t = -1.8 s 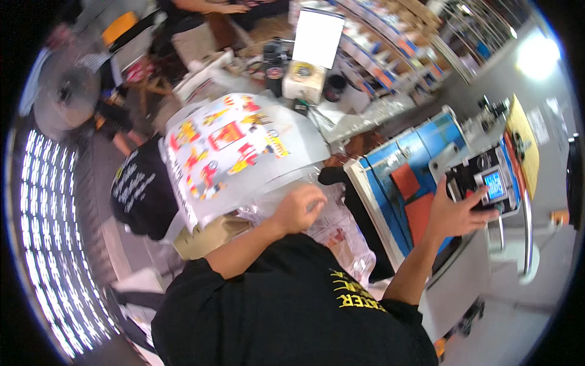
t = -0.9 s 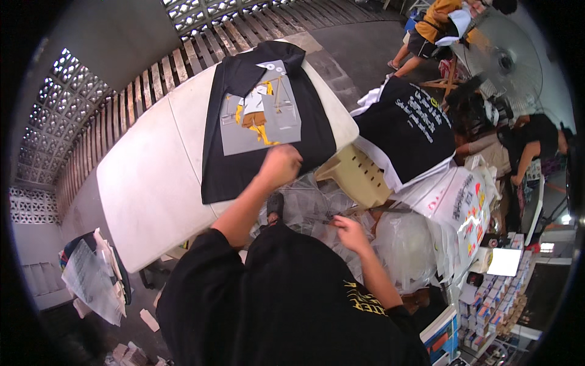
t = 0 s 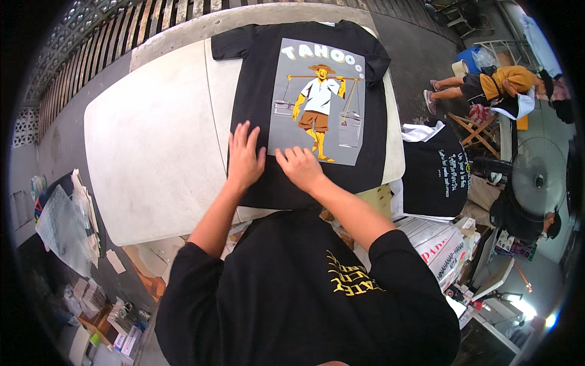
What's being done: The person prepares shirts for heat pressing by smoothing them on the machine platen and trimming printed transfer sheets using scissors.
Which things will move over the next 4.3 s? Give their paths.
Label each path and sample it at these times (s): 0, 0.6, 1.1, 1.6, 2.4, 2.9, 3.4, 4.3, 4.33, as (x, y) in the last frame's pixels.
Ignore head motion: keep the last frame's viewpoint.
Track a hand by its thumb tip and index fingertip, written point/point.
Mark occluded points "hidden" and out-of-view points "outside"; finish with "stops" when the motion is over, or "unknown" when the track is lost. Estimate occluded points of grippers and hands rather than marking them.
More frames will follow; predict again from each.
black T-shirt with TAHOOO print: (311, 114) (311, 114) (311, 114) (311, 114) (327, 110) (331, 138) (311, 125) (314, 344) (306, 349)
translucent TAHOOO transfer film: (317, 102) (315, 92) (317, 90) (443, 115) (348, 290) (384, 272) hidden hidden hidden
left hand: (260, 149)/(257, 129) (264, 167)/(257, 145) (266, 168)/(259, 147) (272, 150)/(268, 131) (320, 113)/(317, 89) (316, 156)/(310, 129) (273, 98)/(269, 78) (304, 324)/(321, 317) (307, 321)/(321, 316)
right hand: (286, 162)/(281, 152) (319, 105)/(315, 102) (319, 73)/(311, 69) (476, 162)/(476, 162) (318, 307)/(318, 306) (380, 273)/(372, 271) (318, 270)/(315, 268) (286, 341)/(293, 346) (278, 346)/(284, 351)

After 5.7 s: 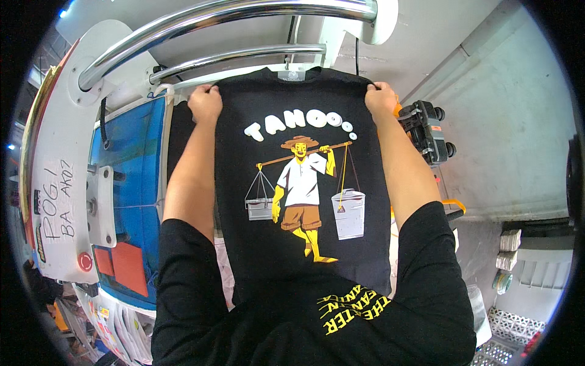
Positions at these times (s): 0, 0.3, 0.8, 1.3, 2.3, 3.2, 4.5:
black T-shirt with TAHOOO print: (302, 183) (304, 188) (305, 211) (310, 212) (317, 243) stops
blue and white heat press head: (101, 197) (101, 197) (101, 197) (101, 197) (92, 184) outside (318, 179)
black T-shirt with LUMPIA print: (180, 133) (180, 133) (180, 133) (180, 133) (180, 133) (180, 133) (166, 193)
left hand: (216, 91)/(210, 88) (283, 118)/(275, 100) (223, 239)/(227, 231) (221, 248)/(222, 252) (94, 265)/(81, 263) outside (127, 267)/(134, 264)
right hand: (363, 86)/(368, 84) (328, 113)/(339, 95) (384, 228)/(381, 225) (391, 242)/(385, 243) (317, 307)/(321, 288) (303, 345)/(304, 343) (433, 252)/(457, 233)

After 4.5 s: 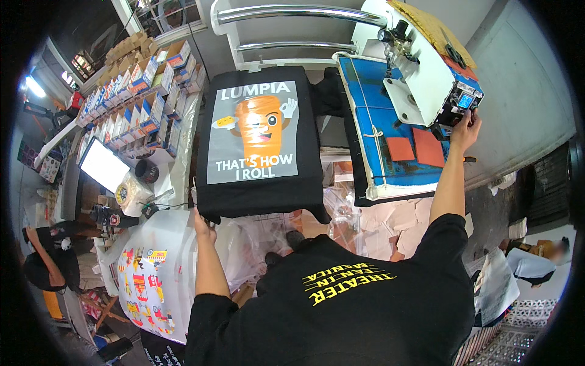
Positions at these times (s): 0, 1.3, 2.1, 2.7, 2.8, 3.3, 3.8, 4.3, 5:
black T-shirt with LUMPIA print: (259, 139) outside outside outside outside outside outside outside hidden
stack of colorful printed transfer sheets: (151, 279) (151, 279) (151, 279) (151, 279) (151, 279) (136, 285) (129, 285) (133, 276) (147, 271)
plain white T-shirt: hidden hidden hidden hidden hidden (151, 284) (148, 288) (149, 305) (265, 276)
left hand: (195, 210)/(202, 209) outside outside outside (254, 360)/(245, 365) (142, 301)/(140, 296) (126, 301)/(123, 296) (131, 303)/(127, 294) (228, 284)/(230, 278)

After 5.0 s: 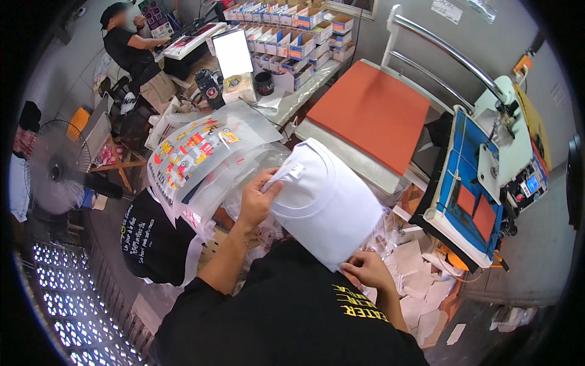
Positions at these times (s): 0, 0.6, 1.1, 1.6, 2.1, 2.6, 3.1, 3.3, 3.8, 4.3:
plain white T-shirt: (324, 201) (356, 269) (361, 293) (345, 252) (345, 176) (359, 120) (372, 93) (376, 79) (366, 132) (359, 143)
left hand: (286, 188)/(291, 186) (346, 268)/(348, 252) (339, 280)/(341, 275) (335, 241)/(333, 234) (316, 147)/(317, 142) (299, 89)/(301, 86) (272, 51)/(271, 50) (295, 32)/(293, 33) (312, 108)/(318, 120) (280, 123)/(284, 128)
right hand: (347, 262)/(348, 257) (362, 278)/(366, 276) (368, 320)/(369, 323) (344, 268)/(350, 263) (385, 236)/(387, 230) (423, 203)/(428, 199) (476, 182)/(477, 184) (485, 128)/(487, 130) (414, 166)/(403, 166) (418, 201)/(412, 199)

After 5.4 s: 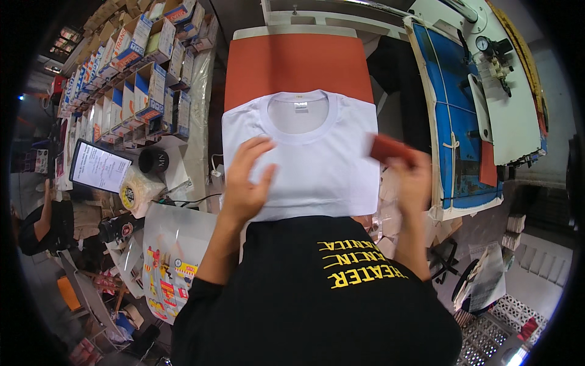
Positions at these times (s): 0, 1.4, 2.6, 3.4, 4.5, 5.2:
left hand: (269, 162)/(267, 149) (284, 100)/(281, 96) (195, 95)/(188, 87) (115, 95)/(111, 112) (112, 114)/(115, 116) (96, 122)/(94, 123)
right hand: (397, 161)/(405, 157) (315, 99)/(315, 96) (299, 119)/(298, 103) stops

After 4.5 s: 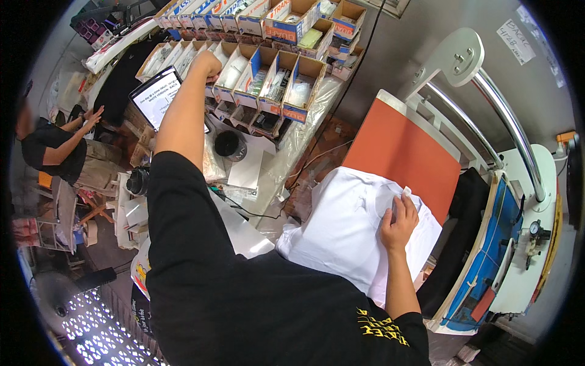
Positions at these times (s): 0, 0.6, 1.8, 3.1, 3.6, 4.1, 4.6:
small logo label transfer: hidden hidden (382, 245) (389, 260) (367, 255) (345, 257) (313, 270)
black-handled scissors: hidden hidden (543, 296) (381, 302) (367, 297) (358, 291) (342, 306)
left hand: (215, 66)/(217, 70) (195, 61)/(193, 60) (376, 248)/(375, 246) (387, 264)/(394, 251) (365, 262)/(373, 245) (344, 262)/(342, 258) (305, 264)/(297, 268)

